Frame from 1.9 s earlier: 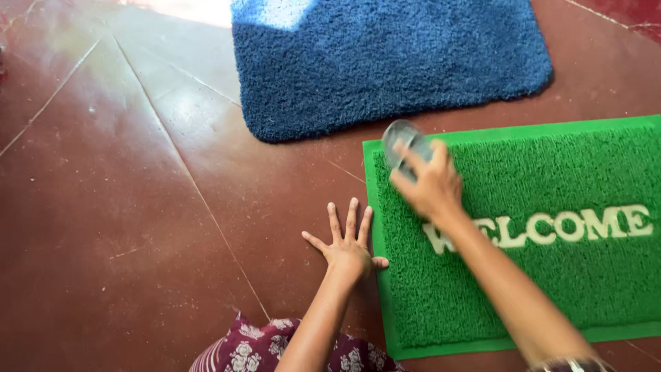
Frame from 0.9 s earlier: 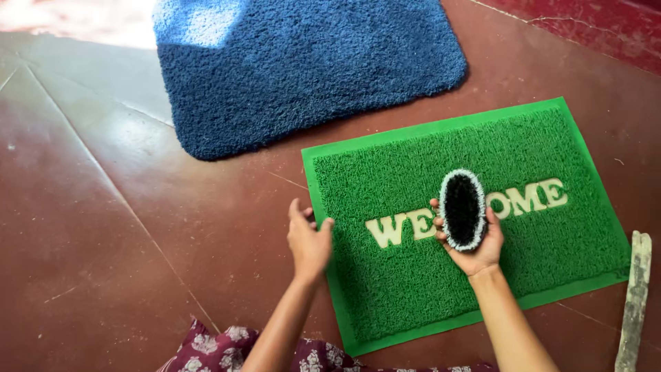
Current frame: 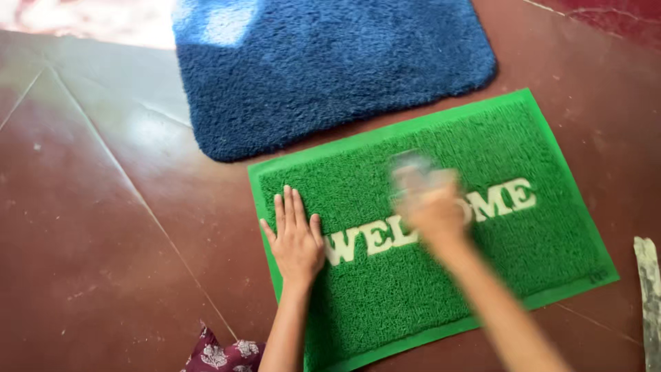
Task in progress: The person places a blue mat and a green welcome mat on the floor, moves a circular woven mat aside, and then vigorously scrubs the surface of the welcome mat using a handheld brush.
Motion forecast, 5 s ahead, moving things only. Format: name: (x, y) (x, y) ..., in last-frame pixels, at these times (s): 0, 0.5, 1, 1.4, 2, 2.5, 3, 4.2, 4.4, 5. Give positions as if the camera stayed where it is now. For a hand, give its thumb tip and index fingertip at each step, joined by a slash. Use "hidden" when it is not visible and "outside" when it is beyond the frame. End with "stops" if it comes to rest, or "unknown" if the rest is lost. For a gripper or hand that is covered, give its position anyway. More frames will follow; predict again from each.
grey oval scrub brush: (417, 184) (476, 161) (456, 151) (447, 143) (479, 138) (480, 134) (490, 127) (357, 236) (483, 193) (366, 246)
right hand: (402, 200)/(413, 169) (433, 176)/(449, 154) (421, 163)/(435, 139) (423, 158)/(434, 136) (441, 148)/(456, 127) (441, 141)/(460, 124) (448, 137)/(465, 118) (378, 216)/(395, 219) (448, 201)/(465, 184) (370, 259)/(388, 238)

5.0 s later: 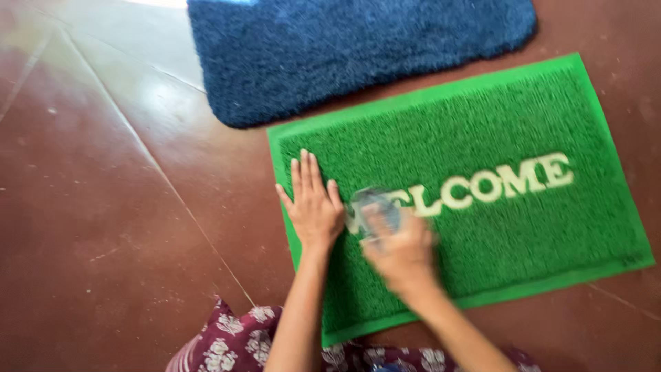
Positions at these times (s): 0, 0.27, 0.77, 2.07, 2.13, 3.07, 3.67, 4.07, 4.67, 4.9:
grey oval scrub brush: (380, 219) (521, 175) (421, 194) (485, 121) (406, 152) (477, 154) (515, 110) (569, 164) (523, 100) (398, 132)
left hand: (332, 186)/(309, 158) (326, 183)/(305, 156) (303, 184)/(299, 162) (324, 182)/(298, 158) (324, 182)/(298, 158) (328, 185)/(304, 158) (327, 184)/(304, 157) (292, 191)/(275, 161) (354, 154)/(344, 127) (357, 154)/(346, 127)
right hand: (384, 232)/(402, 212) (473, 183)/(503, 168) (389, 213)/(411, 189) (443, 140)/(475, 126) (401, 159)/(432, 141) (463, 161)/(481, 134) (483, 123)/(504, 99) (598, 143)/(559, 138) (478, 111)/(491, 91) (390, 145)/(397, 117)

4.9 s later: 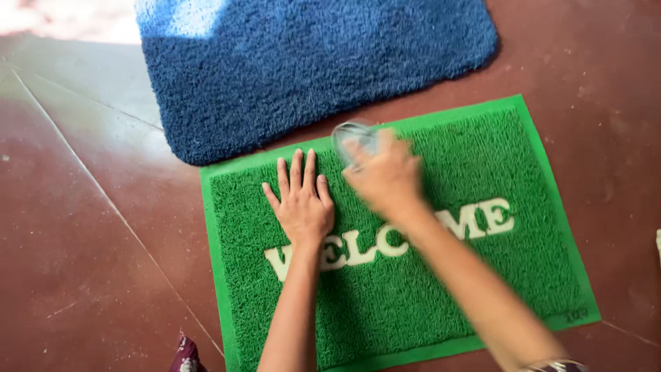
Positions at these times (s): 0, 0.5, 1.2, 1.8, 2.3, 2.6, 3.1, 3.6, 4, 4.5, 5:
green welcome mat: (393, 242) (393, 242) (393, 242) (393, 242) (393, 242) (393, 242) (393, 242) (393, 242) (393, 242) (405, 302) hidden
grey oval scrub brush: (362, 152) (416, 133) (485, 141) (523, 138) (514, 137) (390, 167) (386, 175) (402, 219) (494, 219) (521, 304) (545, 308)
left hand: (322, 176)/(309, 149) (324, 178)/(311, 150) (322, 176)/(309, 148) (321, 176)/(308, 148) (323, 174)/(310, 146) (322, 173)/(311, 146) (321, 171)/(307, 143) (322, 171)/(308, 143) (303, 230)/(260, 205) (252, 255)/(226, 258) (199, 236)/(175, 213)
right hand: (355, 166)/(360, 137) (428, 135)/(450, 114) (458, 162)/(487, 137) (488, 147)/(508, 128) (469, 144)/(490, 126) (384, 189)/(391, 160) (388, 190)/(397, 163) (401, 231)/(405, 199) (467, 231)/(494, 203) (527, 297)/(532, 276) (566, 305)/(555, 285)

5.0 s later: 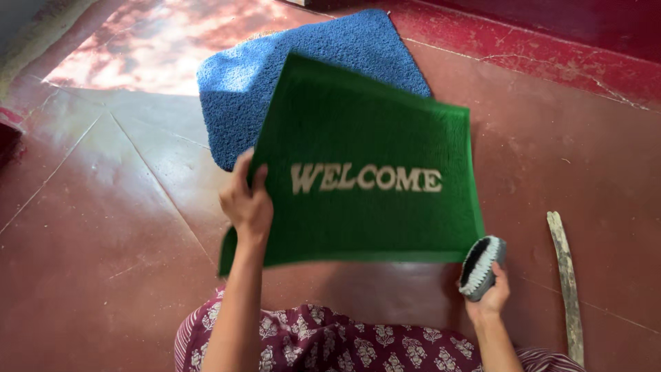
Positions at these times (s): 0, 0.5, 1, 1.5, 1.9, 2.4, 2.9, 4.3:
green welcome mat: (362, 174) (346, 97) (314, 105) (288, 112) (269, 116) (262, 126) (399, 241) (412, 197)
grey oval scrub brush: (481, 268) (486, 266) (485, 264) (481, 267) (473, 251) (482, 249) (482, 249) (488, 278)
left hand: (261, 166)/(252, 152) (216, 39)/(212, 26) unknown
right hand: (495, 265)/(489, 254) (500, 264)/(494, 256) (498, 262)/(494, 251) (487, 262)/(494, 251) (433, 251)/(458, 227) (365, 200)/(347, 198) (554, 209)/(552, 199) (486, 270)/(501, 261)

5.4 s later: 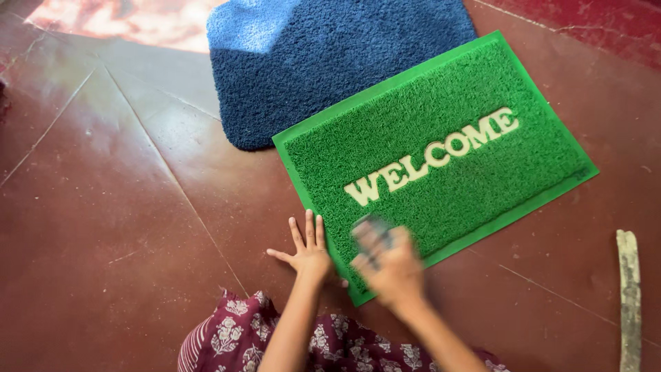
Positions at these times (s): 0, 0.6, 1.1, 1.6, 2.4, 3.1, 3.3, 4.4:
grey oval scrub brush: (376, 242) (383, 240) (401, 220) (458, 175) (397, 202) (418, 170) (375, 189) (409, 273)
left hand: (348, 287)/(318, 215) (342, 281)/(316, 215) (342, 288)/(311, 215) (343, 286)/(311, 213) (351, 277)/(311, 207) (350, 280)/(310, 208) (332, 260)/(311, 209) (322, 184)/(307, 157)
right hand: (366, 255)/(379, 220) (378, 242)/(393, 217) (391, 231)/(413, 214) (427, 189)/(432, 172) (380, 221)/(387, 190) (397, 190)/(409, 161) (368, 211)/(374, 175) (409, 293)/(411, 254)

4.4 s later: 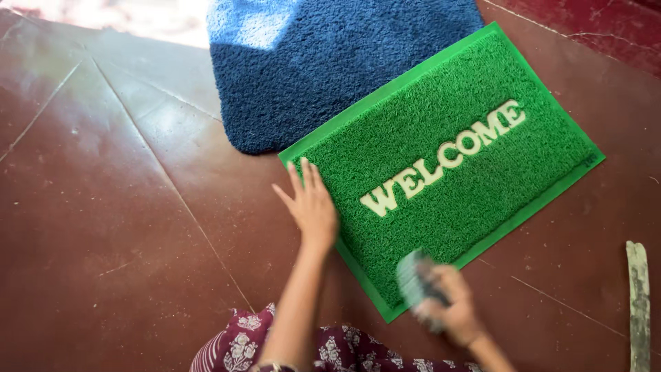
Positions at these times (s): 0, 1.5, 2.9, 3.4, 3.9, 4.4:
green welcome mat: (444, 162) (433, 207) stops
grey oval scrub brush: (423, 290) (520, 220) (424, 212) (370, 269) (415, 268) (477, 209)
left hand: (327, 190)/(312, 161) (322, 239)/(315, 215) (314, 247)/(305, 214) (313, 246)/(304, 212) stops
right hand: (418, 305)/(421, 266) (483, 225)/(503, 199) (406, 236)/(413, 206) (379, 282)/(378, 241) (416, 257)/(437, 227) (445, 225)/(465, 210)

